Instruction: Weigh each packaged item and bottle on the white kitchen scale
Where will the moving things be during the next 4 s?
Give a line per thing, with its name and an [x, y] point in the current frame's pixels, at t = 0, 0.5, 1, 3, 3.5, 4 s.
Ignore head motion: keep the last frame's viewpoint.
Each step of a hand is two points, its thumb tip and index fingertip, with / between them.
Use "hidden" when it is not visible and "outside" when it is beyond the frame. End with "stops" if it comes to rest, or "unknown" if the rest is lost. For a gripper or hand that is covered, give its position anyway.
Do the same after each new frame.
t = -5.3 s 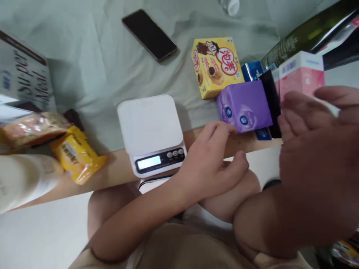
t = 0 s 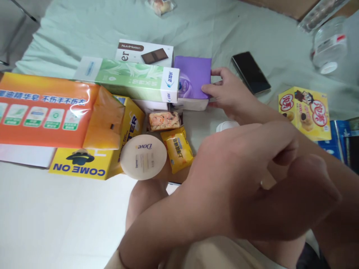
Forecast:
pink toothpaste box: hidden hidden hidden [307, 139] [254, 145] [262, 148]
right hand: [202, 88]/[204, 76] [201, 76]/[201, 54] [218, 85]/[221, 65] [316, 171]/[320, 146] [260, 166]/[261, 146] [284, 162]/[281, 149]

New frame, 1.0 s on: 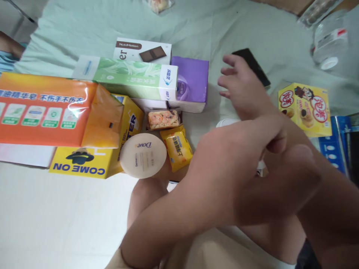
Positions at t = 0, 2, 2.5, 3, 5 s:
pink toothpaste box: hidden [305, 135] [254, 142] [262, 145] hidden
left hand: [276, 149]/[268, 168] [311, 180]/[289, 166] [257, 162]/[238, 175] [241, 160]/[225, 175] [229, 177]/[220, 185]
right hand: [217, 82]/[220, 62] [316, 166]/[320, 141] [260, 163]/[261, 143] [284, 158]/[281, 146] unknown

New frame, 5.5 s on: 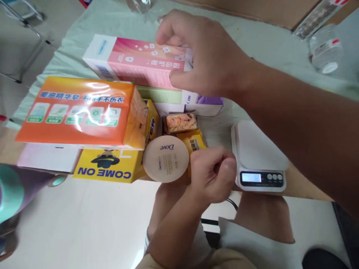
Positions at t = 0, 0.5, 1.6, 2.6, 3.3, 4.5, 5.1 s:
black and silver R&O toothpaste box: outside outside outside [285, 143] [292, 141] [288, 143] [309, 151]
left hand: [239, 158]/[232, 174] [297, 172]/[276, 188] outside [266, 150]/[242, 130] [269, 148]/[249, 126] [261, 152]/[245, 125] [256, 144]/[276, 107]
right hand: [175, 66]/[161, 41] [357, 195]/[354, 190] outside [345, 149]/[331, 131] [337, 147]/[318, 140] [311, 142]/[306, 140] [291, 169]/[313, 151]

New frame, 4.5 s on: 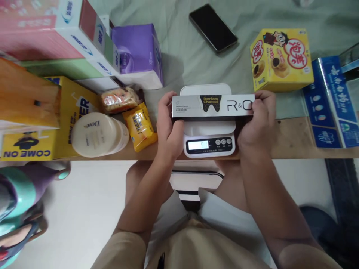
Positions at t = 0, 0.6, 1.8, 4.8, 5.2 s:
black and silver R&O toothpaste box: [213, 106] [212, 109] [117, 48] [125, 41] [125, 41]
left hand: [184, 120]/[175, 95] [172, 112]/[162, 62] [104, 145]/[135, 121] [181, 112]/[187, 105] [191, 116]/[194, 105]
right hand: [253, 103]/[251, 101] [224, 135]/[244, 111] [127, 73]/[140, 55] unknown

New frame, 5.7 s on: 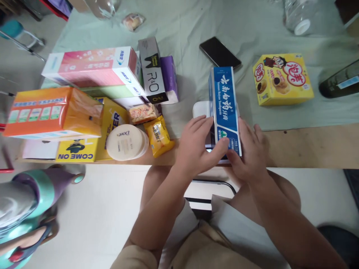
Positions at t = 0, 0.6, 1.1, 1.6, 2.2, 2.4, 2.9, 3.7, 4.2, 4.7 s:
blue toothpaste box: [225, 112] [184, 66] [171, 61] [187, 68] [188, 71] stops
yellow cream puff snack box: [283, 79] [283, 79] [283, 79] [283, 79] [283, 79] [283, 79] [288, 85] [297, 97] [248, 101] [228, 113]
left hand: [230, 138]/[223, 123] [184, 128]/[183, 91] [152, 118]/[156, 95] [158, 119]/[166, 99] [187, 115]/[192, 97] [222, 118]/[225, 96] [304, 129]/[299, 109] [318, 165]/[311, 111] [234, 144]/[234, 118] [184, 124]/[185, 115]
right hand: [226, 149]/[237, 117] [203, 97]/[204, 64] [186, 80]/[188, 56] [192, 81]/[195, 60] [269, 91]/[276, 73] [260, 108]/[298, 87] [259, 117]/[290, 94] [296, 122]/[304, 107] [250, 135]/[257, 116] [263, 133]/[258, 118]

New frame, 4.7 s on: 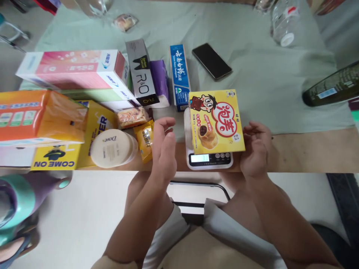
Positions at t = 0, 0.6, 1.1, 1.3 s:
yellow cream puff snack box: [217, 121] [217, 121] [219, 122] [234, 113]
left hand: [172, 132]/[175, 122] [187, 129]/[183, 121] [201, 133]/[197, 120] [205, 142]/[205, 118]
right hand: [251, 140]/[247, 125] [250, 140]/[244, 126] [243, 144]/[240, 128] [255, 142]/[261, 125]

